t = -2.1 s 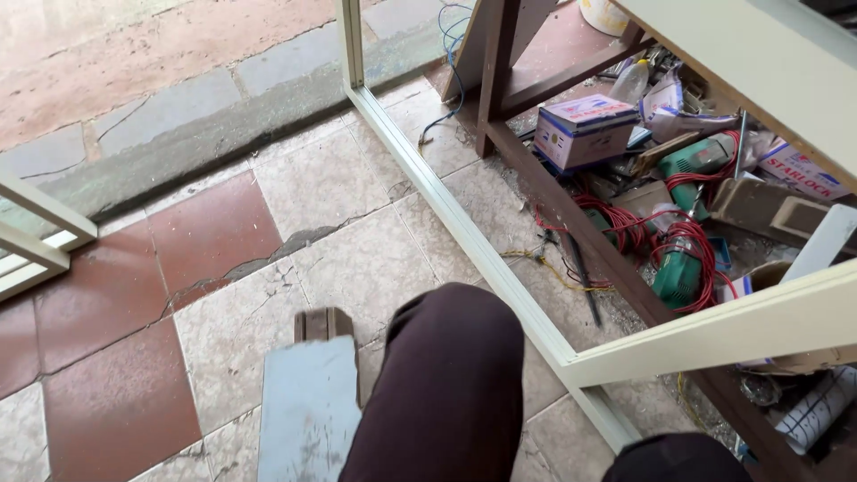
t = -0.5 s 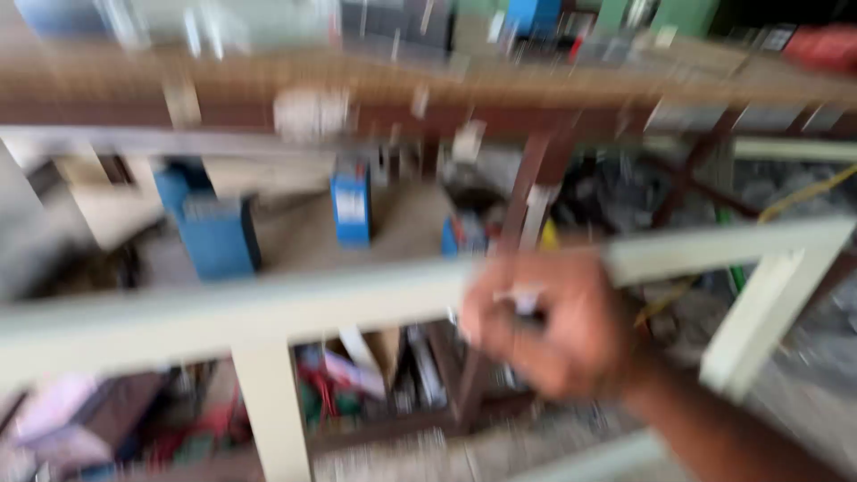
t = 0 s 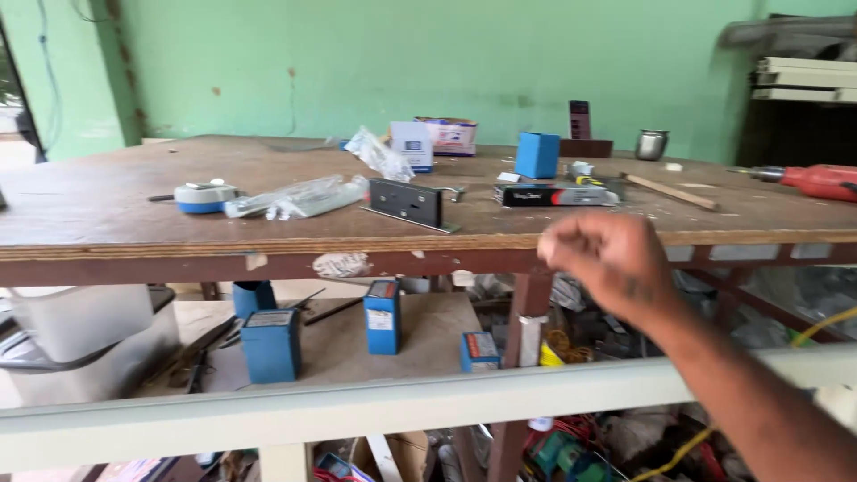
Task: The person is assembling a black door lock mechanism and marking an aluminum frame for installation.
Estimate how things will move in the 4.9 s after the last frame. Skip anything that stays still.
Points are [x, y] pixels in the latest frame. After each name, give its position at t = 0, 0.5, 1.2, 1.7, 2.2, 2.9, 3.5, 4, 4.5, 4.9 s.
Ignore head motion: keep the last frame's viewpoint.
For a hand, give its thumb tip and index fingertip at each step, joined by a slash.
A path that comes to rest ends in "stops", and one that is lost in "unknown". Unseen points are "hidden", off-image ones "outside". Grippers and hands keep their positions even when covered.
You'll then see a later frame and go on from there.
black door lock mechanism: [406, 204] [440, 199] [440, 372] [422, 416] [423, 408] [416, 406] [407, 421] [401, 432] [383, 399] [399, 400]
black marker pen: hidden hidden hidden hidden hidden hidden [402, 183] [447, 197] [498, 213] [486, 230]
right hand: [542, 260]/[538, 257] [439, 202]/[458, 198] [477, 382]/[477, 366] [518, 422]/[499, 399] [503, 407]/[492, 394] [497, 402]/[487, 386] [524, 289]/[515, 282] [365, 201]/[370, 193] [502, 182]/[489, 204] [502, 246]/[499, 262]

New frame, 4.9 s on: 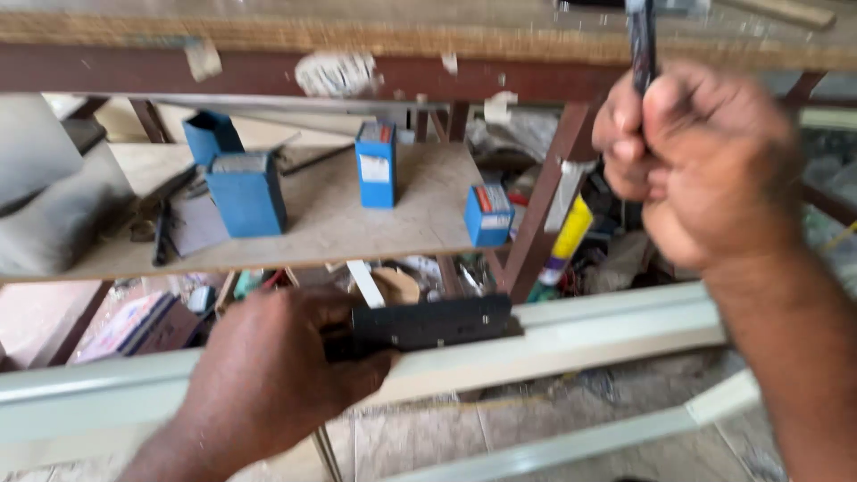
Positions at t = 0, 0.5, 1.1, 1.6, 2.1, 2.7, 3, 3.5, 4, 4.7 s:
black door lock mechanism: [433, 325] [430, 334] [431, 326] [431, 344] [414, 325] [427, 321] [427, 321] [429, 315] [432, 327] [413, 321]
black marker pen: [644, 74] outside outside [505, 317] [485, 303] [541, 290] [545, 290] [626, 213] [365, 234] [347, 278]
black marker cap: hidden outside [475, 13] [475, 13] [475, 13] [475, 13] [475, 13] [475, 13] [475, 13] hidden
left hand: [381, 370]/[359, 350] [375, 373]/[357, 333] [380, 378]/[362, 333] [376, 389]/[356, 364] [347, 374]/[343, 332] [326, 368]/[322, 325] [321, 364]/[318, 328] [345, 356]/[340, 322] [351, 372]/[347, 343] [333, 380]/[328, 356]
right hand: [652, 108]/[634, 139] outside outside [453, 341]/[435, 311] [452, 318]/[434, 296] [516, 315]/[485, 279] [519, 316]/[488, 281] [572, 234]/[535, 199] [328, 285]/[345, 283] [277, 323]/[311, 305]

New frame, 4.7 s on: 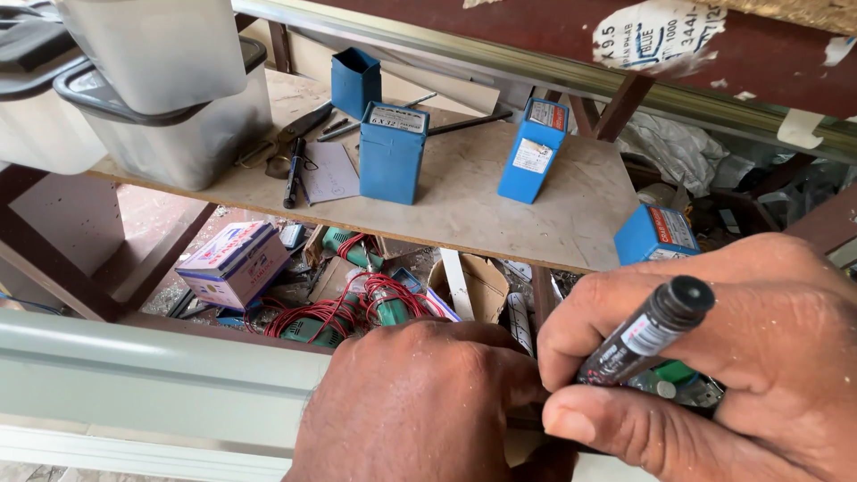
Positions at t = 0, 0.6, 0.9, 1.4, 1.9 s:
black door lock mechanism: [693, 430] [680, 421] [695, 427] [719, 436] [746, 447]
black marker pen: [629, 348] [624, 372] [615, 358] [618, 365] [811, 283]
left hand: [535, 456]/[518, 411] [546, 455]/[523, 408] [550, 458]/[520, 408] [545, 457]/[522, 409] [556, 476]/[552, 414]
right hand: [554, 405]/[579, 377] [546, 440]/[565, 396] [553, 439]/[563, 396] [555, 430]/[571, 392] [798, 456]/[747, 378]

